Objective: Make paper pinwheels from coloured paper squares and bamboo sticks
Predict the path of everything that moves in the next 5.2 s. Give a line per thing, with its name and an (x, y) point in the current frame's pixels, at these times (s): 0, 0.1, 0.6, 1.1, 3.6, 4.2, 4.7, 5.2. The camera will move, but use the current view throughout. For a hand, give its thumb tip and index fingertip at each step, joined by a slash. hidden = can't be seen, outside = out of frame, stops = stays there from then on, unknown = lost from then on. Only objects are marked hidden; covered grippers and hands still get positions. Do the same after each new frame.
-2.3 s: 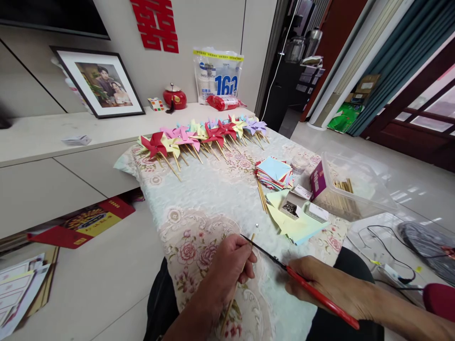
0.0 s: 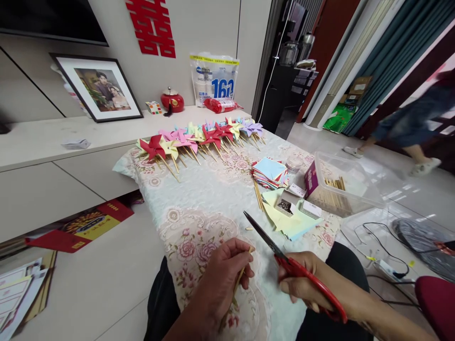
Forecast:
red-handled scissors: (289, 263) (283, 256) (272, 240) (299, 238) (279, 276) (288, 278) (297, 281) (299, 282)
bamboo stick: (238, 282) (239, 284) (246, 262) (250, 247) (223, 271) (227, 264) (236, 267) (242, 265)
left hand: (254, 257)/(252, 255) (257, 257)/(256, 254) (264, 267)/(258, 260) (237, 247)/(235, 242) (238, 246)/(233, 252) (243, 248)/(239, 251) (248, 245)/(244, 252) (254, 248)/(251, 253)
right hand: (281, 291)/(284, 291) (270, 281)/(270, 278) (254, 260)/(260, 246) (279, 248)/(285, 238) (268, 298)/(269, 297) unknown

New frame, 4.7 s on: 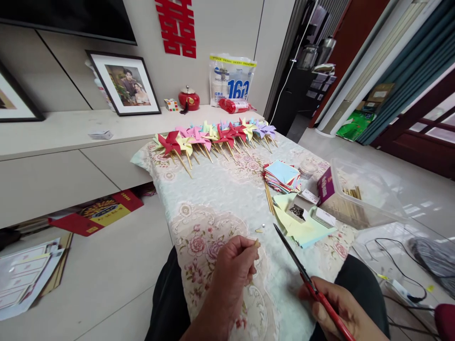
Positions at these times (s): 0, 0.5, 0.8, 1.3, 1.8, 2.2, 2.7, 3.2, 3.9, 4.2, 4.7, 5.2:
red-handled scissors: (312, 289) (315, 291) (316, 290) (315, 296) (310, 294) (265, 265) (255, 265) (251, 270) stops
bamboo stick: (247, 267) (254, 266) (255, 267) (255, 267) (244, 265) (229, 261) (224, 255) (224, 256) (233, 259) (234, 261) (237, 264) (240, 265)
small bamboo offcut: (259, 230) (259, 230) (259, 230) (259, 230) (259, 230) (259, 230) (259, 230) (257, 234) (255, 242) (254, 245) stops
left hand: (260, 246)/(256, 253) (267, 250)/(263, 255) (269, 249)/(264, 256) (268, 252)/(261, 260) (259, 245)/(251, 255) (247, 236)/(239, 243) (238, 233)/(235, 238) (239, 233)/(235, 239) (255, 238)/(255, 242) (257, 238)/(251, 246) stops
right hand: (309, 303)/(305, 312) (312, 307)/(321, 322) (313, 313)/(325, 323) (313, 328)/(315, 326) (303, 317)/(307, 317) (271, 282)/(270, 273) (264, 286)/(260, 276) (270, 233)/(265, 238) (255, 246)/(260, 253) (255, 244)/(261, 257) (255, 247)/(262, 260) (262, 245)/(268, 259)

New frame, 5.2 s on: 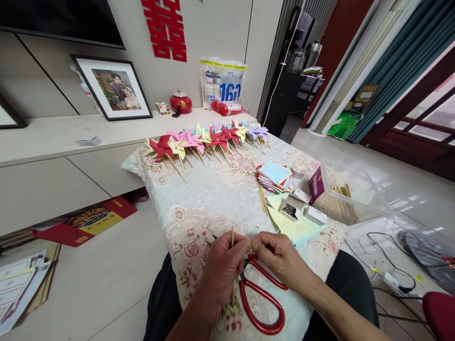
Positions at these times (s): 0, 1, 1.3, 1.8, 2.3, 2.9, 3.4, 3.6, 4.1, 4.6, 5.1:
bamboo stick: (233, 267) (235, 270) (236, 270) (236, 272) (233, 272) (231, 272) (232, 272) (233, 272) (236, 269) (232, 258) (230, 256)
left hand: (252, 241)/(246, 249) (252, 236)/(247, 252) (252, 237)/(247, 251) (257, 244)/(250, 250) (257, 249)/(251, 249) (254, 248)/(250, 252) (256, 248)/(253, 254) (254, 249)/(251, 254) (259, 244)/(251, 251) (245, 231)/(241, 235) (248, 229)/(242, 233)
right hand: (255, 246)/(262, 259) (254, 244)/(254, 254) (254, 245)/(255, 256) (257, 245)/(263, 258) (257, 254)/(263, 259) (255, 248)/(261, 263) (258, 248)/(260, 266) (258, 249)/(261, 266) (259, 244)/(263, 261) (253, 276)/(253, 288) (254, 274)/(256, 284)

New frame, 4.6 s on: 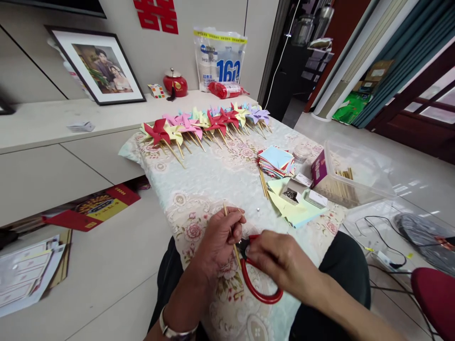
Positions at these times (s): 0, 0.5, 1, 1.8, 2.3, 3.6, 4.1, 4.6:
bamboo stick: (232, 239) (234, 235) (272, 223) (262, 190) (261, 184) hidden (251, 179) (251, 179)
pale yellow paper square: (287, 203) (287, 203) (287, 203) (287, 203) (287, 203) (287, 203) (289, 197) (283, 184)
left hand: (246, 214)/(241, 218) (248, 212)/(242, 216) (273, 205)/(267, 216) (266, 191)/(266, 192) (266, 189)/(266, 191) (253, 199)/(263, 191) (274, 204)/(280, 208) (252, 191)/(262, 189)
right hand: (254, 255)/(253, 265) (254, 253)/(257, 262) (273, 210)/(267, 217) (309, 141)/(311, 137) (308, 137)/(307, 138) (297, 197)/(292, 200) (305, 196)/(300, 197) (300, 197)/(295, 199)

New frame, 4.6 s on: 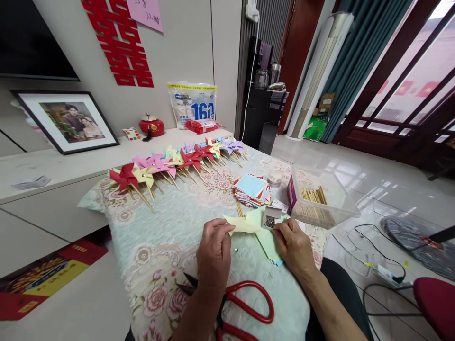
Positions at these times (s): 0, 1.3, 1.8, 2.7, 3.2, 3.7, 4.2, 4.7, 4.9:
pale yellow paper square: (249, 224) (208, 243) (206, 249) (207, 253) (199, 251) (211, 255) (215, 251) stops
left hand: (224, 232)/(234, 228) (225, 257)/(222, 239) (227, 251)/(224, 245) (224, 249)/(222, 249) (217, 247)/(215, 245) (228, 252)/(220, 249) (230, 252)/(221, 243) (219, 257)/(216, 235) (220, 258)/(225, 244)
right hand: (277, 228)/(274, 231) (235, 247)/(234, 247) (228, 254)/(231, 260) (233, 247)/(234, 219) (233, 248)/(233, 253) (234, 248)/(234, 221) stops

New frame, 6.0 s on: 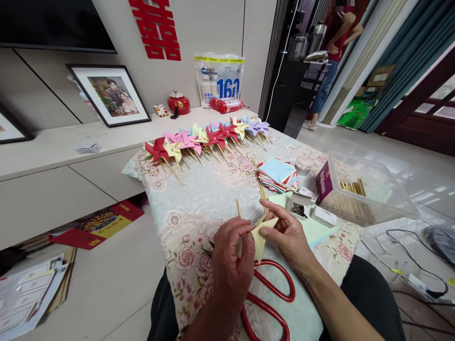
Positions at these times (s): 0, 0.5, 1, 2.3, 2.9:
pale yellow paper square: (261, 233) (261, 231) (256, 233) (242, 262) (231, 268)
left hand: (246, 235)/(256, 230) (250, 235)/(254, 231) (244, 231)/(249, 232) (247, 274)/(235, 247) (236, 272)/(233, 262)
right hand: (260, 229)/(261, 201) (258, 230)/(260, 203) (259, 230)/(257, 220) (255, 256)/(255, 261) (247, 272)/(245, 274)

